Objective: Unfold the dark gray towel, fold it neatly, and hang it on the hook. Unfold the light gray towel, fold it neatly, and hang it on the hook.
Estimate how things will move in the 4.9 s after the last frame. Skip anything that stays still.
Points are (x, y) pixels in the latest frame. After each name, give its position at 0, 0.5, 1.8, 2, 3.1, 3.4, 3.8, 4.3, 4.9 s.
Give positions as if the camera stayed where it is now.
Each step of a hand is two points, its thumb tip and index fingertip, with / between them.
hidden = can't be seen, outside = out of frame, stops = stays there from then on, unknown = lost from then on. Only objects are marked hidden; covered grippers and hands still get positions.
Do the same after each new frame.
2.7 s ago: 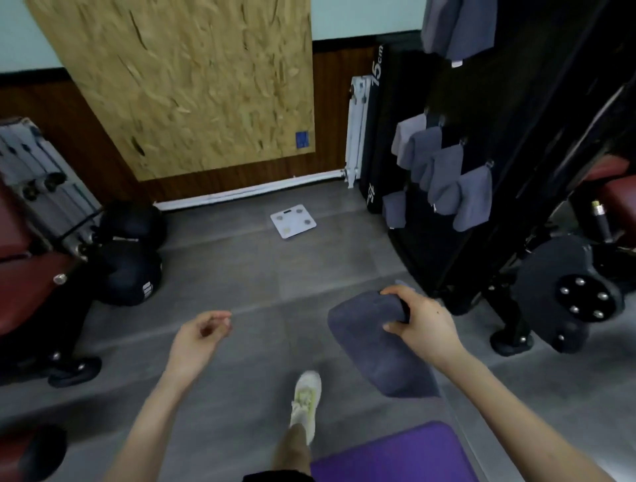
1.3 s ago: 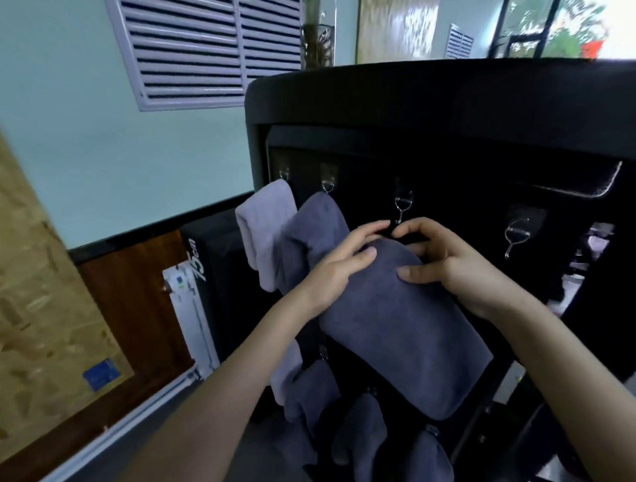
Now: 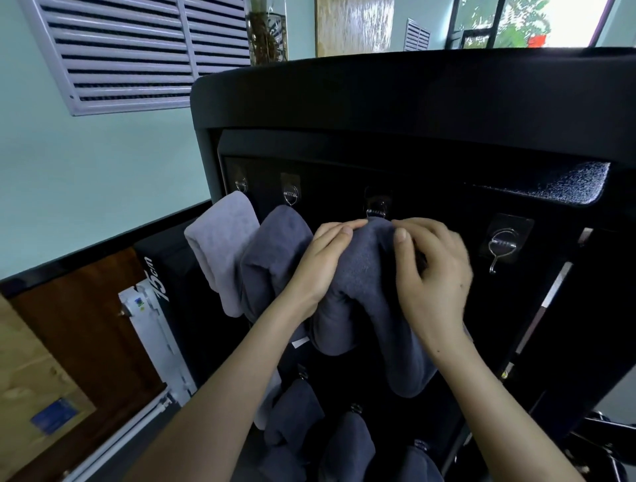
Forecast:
dark gray towel: (370, 288) (359, 298) hidden hidden hidden hidden hidden hidden hidden
right hand: (398, 230)/(386, 221) (387, 262)/(377, 235) unknown

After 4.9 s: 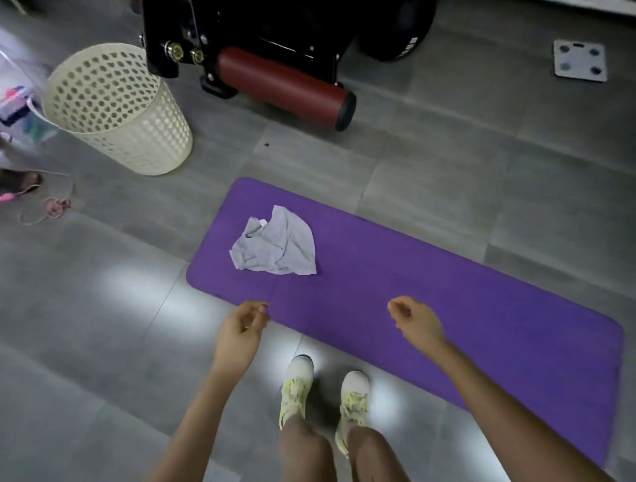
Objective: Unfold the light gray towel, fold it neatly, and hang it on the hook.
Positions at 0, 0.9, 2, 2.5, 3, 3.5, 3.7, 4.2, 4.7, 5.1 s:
light gray towel: (277, 244) (273, 246) (379, 302) (443, 322) (446, 327) (462, 305) (478, 317) (440, 329) (420, 317) (421, 316)
left hand: (262, 311)/(271, 308) (302, 278)/(305, 269) (421, 291)/(422, 288) (479, 307)/(483, 306) (479, 305)/(481, 306) (501, 300)/(497, 303) (528, 319)/(526, 320) (469, 283)/(475, 283) (394, 323)/(395, 316) (402, 321)/(402, 322)
right hand: (389, 305)/(388, 308) (333, 282)/(332, 281) (427, 289)/(430, 292) (506, 304)/(507, 306) (529, 309)/(530, 309) (552, 314)/(552, 316) (579, 343)/(577, 335) (533, 308)/(542, 304) (432, 320)/(432, 317) (421, 329)/(424, 321)

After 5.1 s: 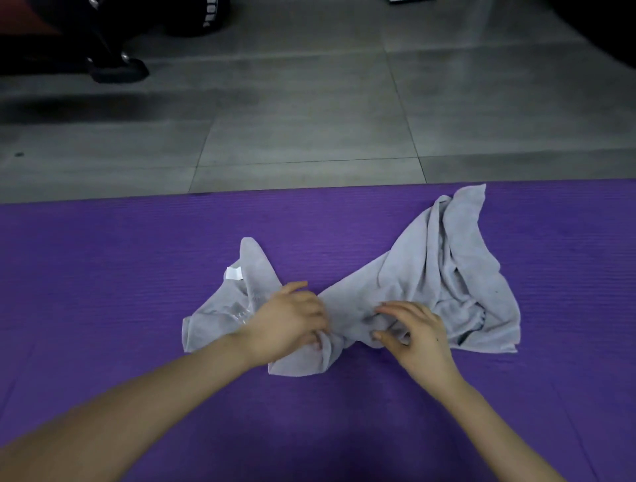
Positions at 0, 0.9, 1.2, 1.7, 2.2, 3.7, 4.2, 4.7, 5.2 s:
light gray towel: (363, 303) (333, 284) (348, 277) (345, 292) (327, 290) (187, 238) (187, 306) outside (159, 352)
left hand: (318, 333)/(321, 337) (210, 211)/(222, 191) (291, 302)/(294, 291) (363, 316)/(365, 284) (301, 234)/(307, 235) (23, 2)/(110, 70) (49, 118)/(39, 138) outside (30, 276)/(36, 278)
right hand: (373, 330)/(373, 311) (364, 301)/(374, 275) (391, 318)/(398, 303) (362, 284)/(367, 295) (328, 282)/(340, 239) outside/(333, 83) (187, 19)/(274, 145) outside/(8, 139) (193, 231)/(188, 225)

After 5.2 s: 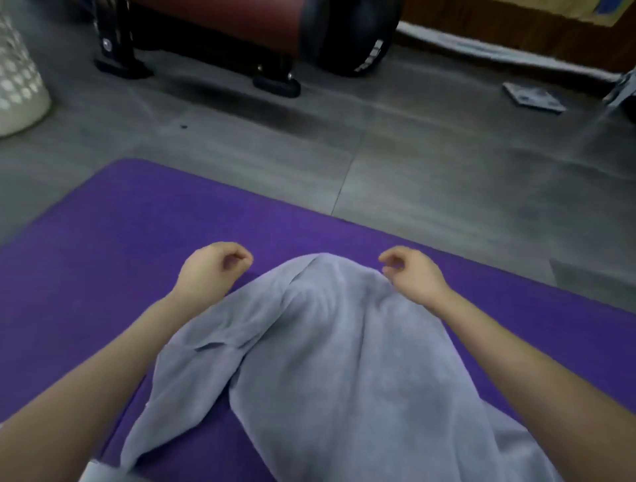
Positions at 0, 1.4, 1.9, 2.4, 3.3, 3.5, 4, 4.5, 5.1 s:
light gray towel: (338, 378) (291, 348) (343, 348) (364, 404) (456, 447) (414, 451) (404, 418) (408, 420) (426, 408)
left hand: (247, 261)/(252, 266) (271, 266)/(276, 256) (441, 356)/(435, 357) (501, 361)/(490, 350) (516, 416)/(503, 415) (503, 438)/(487, 437) (474, 364)/(466, 344) (452, 382)/(447, 368) (483, 322)/(475, 313)
right hand: (385, 270)/(378, 261) (333, 313)/(337, 300) (573, 439)/(567, 419) (563, 467)/(564, 467) outside outside (548, 457)/(554, 465) (552, 469)/(546, 446) (586, 437)/(578, 415)

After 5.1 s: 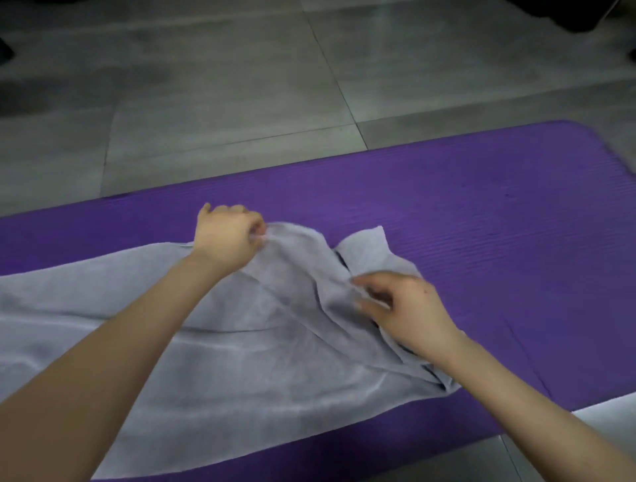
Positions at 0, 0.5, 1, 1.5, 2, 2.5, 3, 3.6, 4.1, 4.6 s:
light gray towel: (234, 353) (253, 343) (285, 316) (313, 303) (283, 293) (260, 307) (253, 314) (247, 323) (200, 319) (188, 319)
left hand: (264, 234)/(259, 228) (314, 250)/(305, 243) (325, 230)/(315, 233) (335, 178)/(328, 160) (381, 347)/(378, 348) (365, 405)/(372, 395) (390, 402)/(393, 399) (124, 384)/(135, 382) (120, 463)/(131, 444) (122, 390)/(131, 385)
right hand: (357, 298)/(349, 281) (359, 249)/(371, 249) (399, 217)/(407, 214) (412, 162)/(417, 153) (468, 329)/(479, 328) (467, 352)/(478, 342) (506, 366)/(487, 334) (264, 416)/(272, 407) (240, 388)/(251, 389) (223, 389)/(230, 379)

